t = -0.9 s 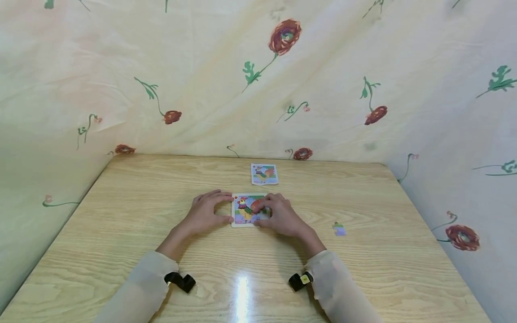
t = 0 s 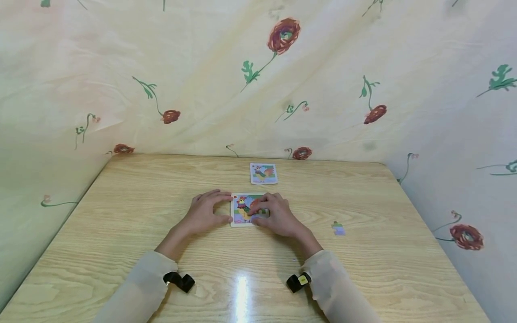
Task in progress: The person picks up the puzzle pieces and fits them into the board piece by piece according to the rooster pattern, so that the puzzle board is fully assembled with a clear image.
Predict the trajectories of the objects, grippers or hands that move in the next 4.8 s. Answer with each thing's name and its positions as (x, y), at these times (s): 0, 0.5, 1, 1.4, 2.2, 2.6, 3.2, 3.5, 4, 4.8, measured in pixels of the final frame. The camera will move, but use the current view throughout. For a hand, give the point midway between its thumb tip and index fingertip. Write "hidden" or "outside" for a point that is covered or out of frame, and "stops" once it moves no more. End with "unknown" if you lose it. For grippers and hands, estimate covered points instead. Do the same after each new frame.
purple and green puzzle piece: (338, 229) (338, 229) (338, 229) (338, 229) (338, 229) (340, 227) (339, 227) (339, 227) (338, 224) (308, 206)
right hand: (258, 219) (257, 219) (261, 216) (286, 214) (347, 220) (352, 226) (351, 227) (351, 227) (349, 224) (318, 208)

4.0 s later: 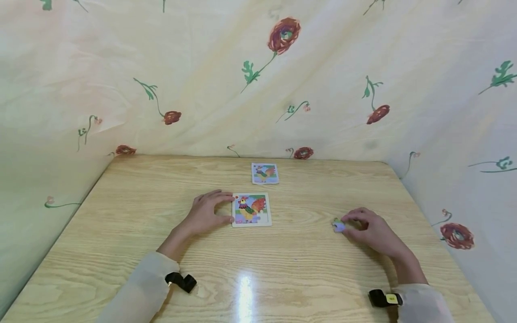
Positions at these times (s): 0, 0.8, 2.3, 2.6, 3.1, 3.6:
purple and green puzzle piece: (338, 225) (308, 207) (267, 206) (266, 206) (265, 209) hidden
right hand: (350, 225) (319, 209) (277, 207) (277, 208) (272, 209) unknown

